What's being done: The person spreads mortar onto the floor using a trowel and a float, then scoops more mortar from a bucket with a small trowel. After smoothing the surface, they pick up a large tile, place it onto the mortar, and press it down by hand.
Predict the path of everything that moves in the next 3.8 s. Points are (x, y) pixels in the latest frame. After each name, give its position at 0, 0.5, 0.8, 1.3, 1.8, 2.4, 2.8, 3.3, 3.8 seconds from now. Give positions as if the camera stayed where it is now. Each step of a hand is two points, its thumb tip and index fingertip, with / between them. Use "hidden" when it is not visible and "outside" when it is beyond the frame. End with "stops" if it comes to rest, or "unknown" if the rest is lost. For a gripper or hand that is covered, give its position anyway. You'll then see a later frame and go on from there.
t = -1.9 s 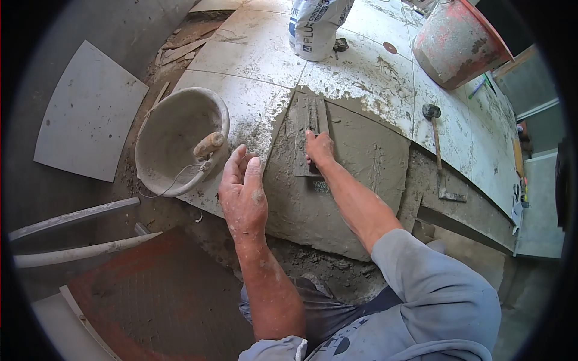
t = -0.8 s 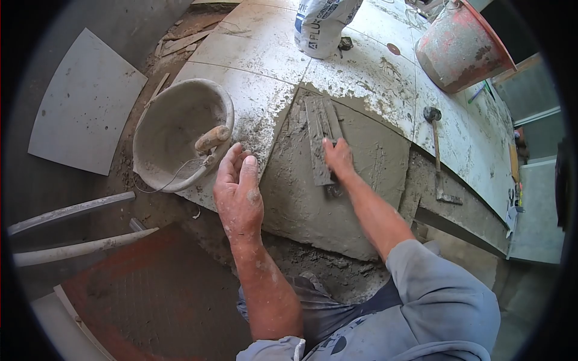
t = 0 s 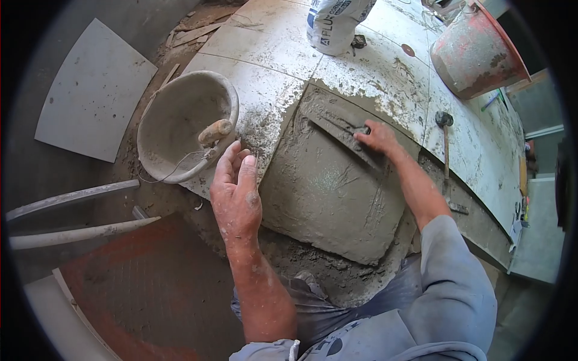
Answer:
rectangular mortar float: (347, 132) (338, 128) (337, 134) (334, 121) (321, 162) (321, 161) (301, 206) (315, 191) (307, 200)
left hand: (249, 157)/(238, 144) (276, 166)/(260, 153) (286, 162)/(268, 149) (278, 177)/(259, 163) (278, 173)/(259, 160) (260, 170)/(245, 160) (239, 166)/(227, 159) (232, 169)/(222, 161) (238, 165)/(228, 158)
right hand: (355, 136)/(366, 130) (352, 131)/(359, 123) (354, 137)/(362, 130) (350, 125)/(358, 118) (339, 165)/(349, 158) (335, 163)/(346, 158) (316, 211)/(328, 204) (327, 197)/(340, 193) (315, 212)/(327, 206)

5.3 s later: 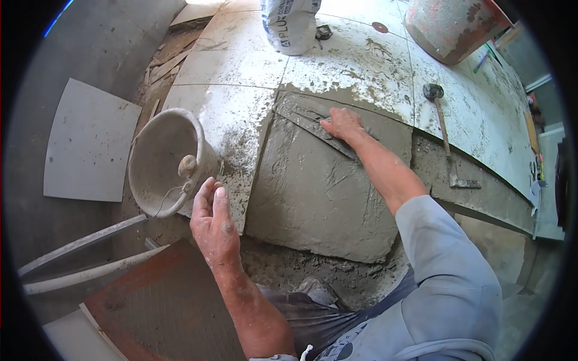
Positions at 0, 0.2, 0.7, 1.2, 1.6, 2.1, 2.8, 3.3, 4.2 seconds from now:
rectangular mortar float: (316, 125) (327, 126) (380, 147) (410, 166) (335, 147) (381, 167) (357, 162) (310, 173) (314, 113)
left hand: (219, 189)/(213, 180) (229, 181)/(221, 173) (259, 162)/(249, 155) (272, 158)/(262, 150) (261, 164)/(253, 154) (253, 162)/(248, 154) (238, 170)/(234, 159) (222, 178)/(220, 168) (238, 204)/(227, 194)
right hand: (325, 123)/(336, 117) (334, 127)/(343, 121) (387, 149)/(396, 146) (412, 172)/(421, 171) (340, 150)/(351, 147) (381, 172)/(392, 175) (359, 159)/(370, 165) (321, 174)/(335, 168) (326, 111)/(333, 103)

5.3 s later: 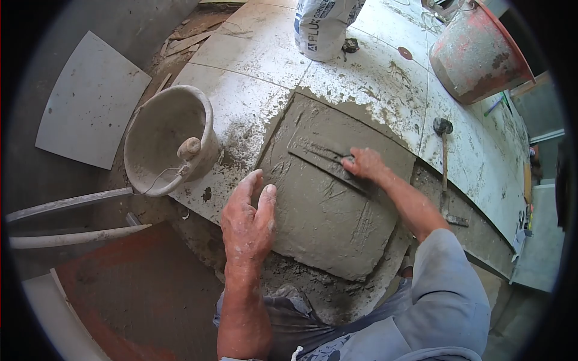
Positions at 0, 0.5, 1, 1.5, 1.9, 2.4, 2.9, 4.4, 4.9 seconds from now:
rectangular mortar float: (332, 162) (323, 168) (323, 169) (323, 169) (323, 169) (323, 169) (327, 176) (325, 137) (296, 198)
right hand: (344, 162)/(355, 156) (336, 167)/(347, 162) (320, 117)/(319, 114) (316, 115)/(318, 110) (351, 121)/(353, 119) (392, 169)/(396, 165) (342, 183)/(353, 174) (336, 138)/(348, 138) (314, 198)/(326, 190)

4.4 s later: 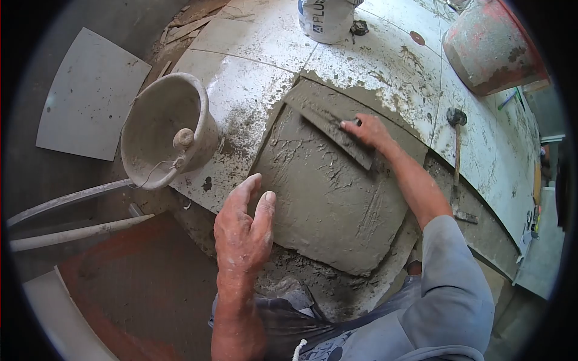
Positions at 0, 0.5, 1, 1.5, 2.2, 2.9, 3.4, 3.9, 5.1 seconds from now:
rectangular mortar float: (331, 125) (298, 190) (370, 192) (338, 236) (308, 198) (382, 196) (340, 183) (363, 249) (398, 243)
left hand: (269, 197)/(257, 181) (244, 195)/(235, 182) (255, 194)/(246, 177) (265, 187)/(257, 173) (262, 186)/(254, 171) (265, 181)/(258, 168) (279, 176)/(272, 163) (295, 171)/(287, 159) (363, 173)/(350, 159)
right hand: (343, 126)/(356, 126) (319, 190)/(332, 181) (379, 204)/(391, 205) (353, 241)/(367, 236) (322, 199)/(336, 194) (386, 207)/(398, 212) (346, 197)/(358, 198) (369, 262)/(378, 263) (402, 256)/(409, 255)

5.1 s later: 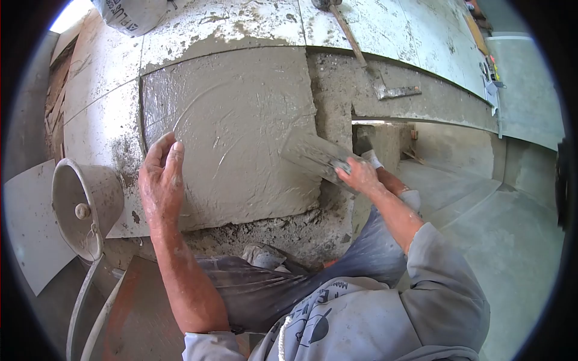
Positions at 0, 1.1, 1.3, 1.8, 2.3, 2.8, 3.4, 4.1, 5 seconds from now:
rectangular mortar float: (324, 160) (269, 143) (196, 160) (253, 193) (267, 112) (206, 196) (246, 138) (263, 128) (451, 54)
left hand: (177, 145)/(171, 136) (173, 150)/(167, 140) (157, 161)/(155, 149) (123, 187)/(123, 174) (108, 204)/(111, 189) (104, 209)/(107, 196) (113, 193)/(115, 180) (176, 247)/(173, 242) outside
right hand: (337, 170)/(348, 164) (259, 156)/(274, 163) (207, 180)/(223, 175) (271, 201)/(287, 189) (263, 115)/(280, 124) (216, 194)/(229, 181) (251, 143)/(267, 135) (285, 129)/(297, 116) (473, 67)/(463, 53)

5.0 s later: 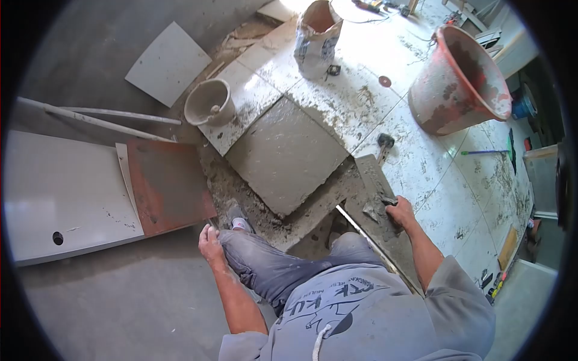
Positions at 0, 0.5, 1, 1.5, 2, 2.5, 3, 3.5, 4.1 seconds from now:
rectangular mortar float: (379, 193) (393, 156) (342, 172) (294, 122) (297, 138) (286, 161) (295, 153) (368, 176) (405, 224)
left hand: (211, 227)/(209, 224) (203, 243)/(203, 238) (202, 245)/(201, 241) (194, 231)/(194, 230) (196, 240)/(197, 239) (199, 243)/(200, 241) (204, 237)/(205, 233) (219, 227)/(218, 223) (264, 197)/(260, 192)
right hand: (386, 206)/(395, 201) (403, 169)/(392, 169) (351, 177)/(357, 183) (299, 138)/(307, 139) (305, 148)/(313, 149) (304, 165)/(308, 163) (311, 159)/(317, 159) (378, 178)/(367, 178) (408, 230)/(399, 230)

